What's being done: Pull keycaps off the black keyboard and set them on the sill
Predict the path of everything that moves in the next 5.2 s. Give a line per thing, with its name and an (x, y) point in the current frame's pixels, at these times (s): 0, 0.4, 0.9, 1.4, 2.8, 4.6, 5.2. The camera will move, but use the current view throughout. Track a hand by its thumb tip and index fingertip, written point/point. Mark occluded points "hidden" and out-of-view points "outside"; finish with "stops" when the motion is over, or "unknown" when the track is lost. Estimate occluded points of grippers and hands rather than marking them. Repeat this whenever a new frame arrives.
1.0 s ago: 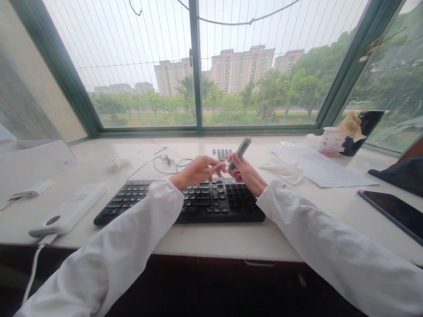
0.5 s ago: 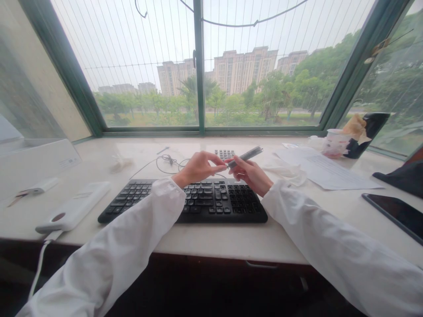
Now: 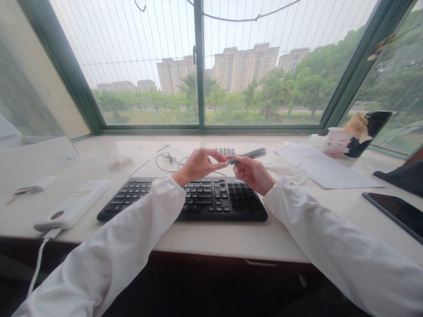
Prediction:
grey keycap puller: (247, 156) (251, 158) (250, 159) (253, 159) (236, 160) (224, 173) (224, 175)
left hand: (229, 164)/(227, 164) (230, 165)/(228, 163) (230, 166)/(227, 162) (230, 178)/(229, 179) (224, 190)/(221, 188) (218, 191)/(218, 186) (219, 191)/(217, 188)
right hand: (237, 157)/(226, 159) (236, 153)/(229, 161) (238, 152)/(231, 162) (230, 161)/(232, 169) (225, 171)/(226, 182) (219, 176)/(217, 185) (221, 177)/(218, 184)

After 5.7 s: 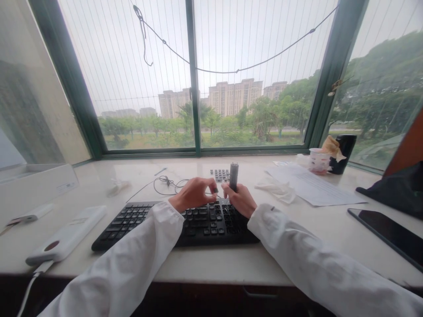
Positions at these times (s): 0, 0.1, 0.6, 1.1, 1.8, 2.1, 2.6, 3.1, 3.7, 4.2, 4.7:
grey keycap puller: (233, 179) (230, 181) (236, 176) (243, 172) (247, 169) (246, 170) (246, 170) (247, 169) (251, 170) (235, 183) (242, 182)
small black keycap: (217, 196) (217, 194) (214, 184) (207, 178) (212, 174) stops
left hand: (215, 196)/(215, 193) (215, 195)/(216, 191) (214, 187)/(213, 185) (206, 178)/(207, 178) (211, 173)/(210, 174) (210, 174)/(210, 174) (210, 174)/(210, 174) (209, 170)/(209, 171) (223, 213)/(219, 210) (220, 220)/(219, 217) (230, 211)/(220, 214)
right hand: (223, 183)/(226, 198) (221, 186)/(221, 199) (225, 179)/(227, 193) (237, 171)/(236, 179) (243, 170)/(241, 174) (242, 170)/(241, 175) (243, 170)/(241, 176) (243, 169)/(242, 176) (238, 171)/(237, 183) (222, 186)/(227, 205) (233, 179)/(228, 199)

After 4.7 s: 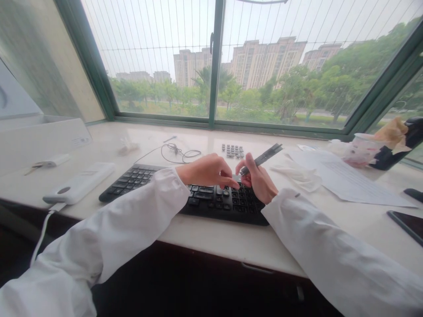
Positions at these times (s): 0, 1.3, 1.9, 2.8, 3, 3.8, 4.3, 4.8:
grey keycap puller: (261, 159) (264, 158) (261, 158) (270, 159) (268, 156) (246, 163) (242, 169) (243, 167)
left hand: (240, 188)/(227, 189) (232, 172)/(233, 166) (230, 170)/(231, 165) (237, 178)/(235, 170) (233, 190)/(222, 181) (226, 193)/(225, 192) stops
right hand: (251, 154)/(238, 175) (240, 154)/(248, 168) (235, 161)/(238, 165) (240, 163)/(245, 168) (241, 161)/(245, 173) (233, 173)/(237, 185) stops

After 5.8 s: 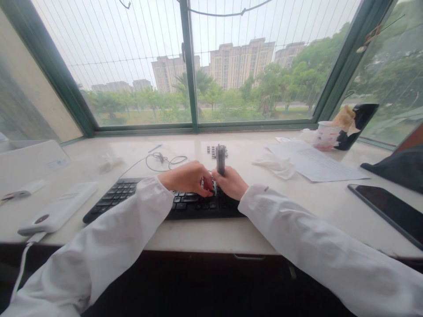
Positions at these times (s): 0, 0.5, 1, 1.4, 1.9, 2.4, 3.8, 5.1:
grey keycap puller: (221, 162) (221, 162) (219, 168) (218, 175) (233, 155) (231, 155) (248, 145) (246, 146)
small black keycap: hidden hidden hidden hidden (213, 177) (214, 167) (201, 155) (209, 154)
left hand: (211, 194)/(210, 192) (212, 195)/(210, 191) (210, 197)/(210, 191) (211, 196)/(208, 190) (210, 179)/(212, 178) (213, 170)/(214, 168) (202, 157)/(200, 157) (209, 153)/(207, 153)
right hand: (214, 174)/(214, 183) (211, 172)/(213, 183) (212, 176)/(214, 185) (211, 179)/(211, 185) (219, 162)/(224, 174) (215, 165)/(218, 174) (236, 145)/(234, 158) (238, 145)/(233, 156)

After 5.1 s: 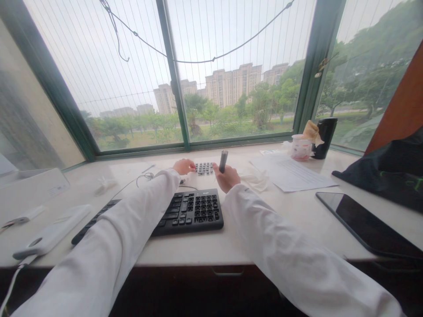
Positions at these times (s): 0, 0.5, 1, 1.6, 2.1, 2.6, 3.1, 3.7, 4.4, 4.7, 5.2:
grey keycap puller: (223, 163) (227, 164) (217, 173) (216, 175) (217, 174) (212, 177) (212, 174) (204, 164) (198, 172) (195, 172) (199, 165)
left hand: (196, 171)/(195, 170) (200, 170)/(198, 173) (200, 188)/(198, 188) (196, 184)/(196, 184) (197, 184)/(199, 181) (194, 183)/(194, 184) (188, 180)/(189, 183) (187, 197)/(186, 194) (186, 196)/(187, 196) (186, 196)/(186, 195) (191, 196)/(191, 191)
right hand: (214, 163)/(214, 173) (212, 161)/(211, 177) (200, 170)/(204, 184) (205, 166)/(204, 187) (207, 163)/(208, 187) (191, 178)/(200, 180) (194, 178)/(200, 177) (191, 169)/(198, 178) (190, 179)/(194, 187) (189, 178)/(193, 186) (191, 166)/(193, 182)

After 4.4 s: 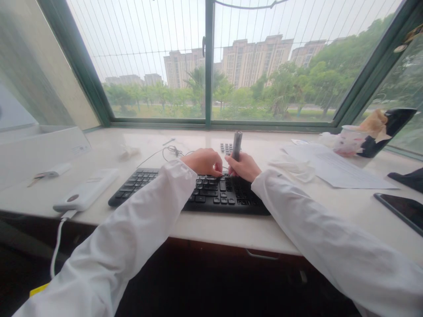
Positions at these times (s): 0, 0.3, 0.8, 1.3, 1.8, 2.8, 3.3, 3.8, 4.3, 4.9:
grey keycap puller: (236, 151) (232, 151) (241, 143) (249, 142) (245, 145) stops
left hand: (220, 174)/(220, 174) (220, 174)/(219, 174) (229, 175)/(227, 170) (237, 166)/(230, 170) (228, 163)/(226, 163) (225, 154)/(228, 157) (226, 153)/(222, 156) (225, 158)/(222, 153) (225, 157)/(223, 155) (225, 160)/(223, 156)
right hand: (225, 158)/(229, 167) (224, 156)/(228, 165) (232, 142)/(229, 161) (243, 136)/(234, 155) (232, 144)/(231, 153) (230, 151)/(229, 151) (230, 151)/(230, 149) (231, 148)/(232, 149) (231, 148)/(231, 152) (230, 147)/(232, 158)

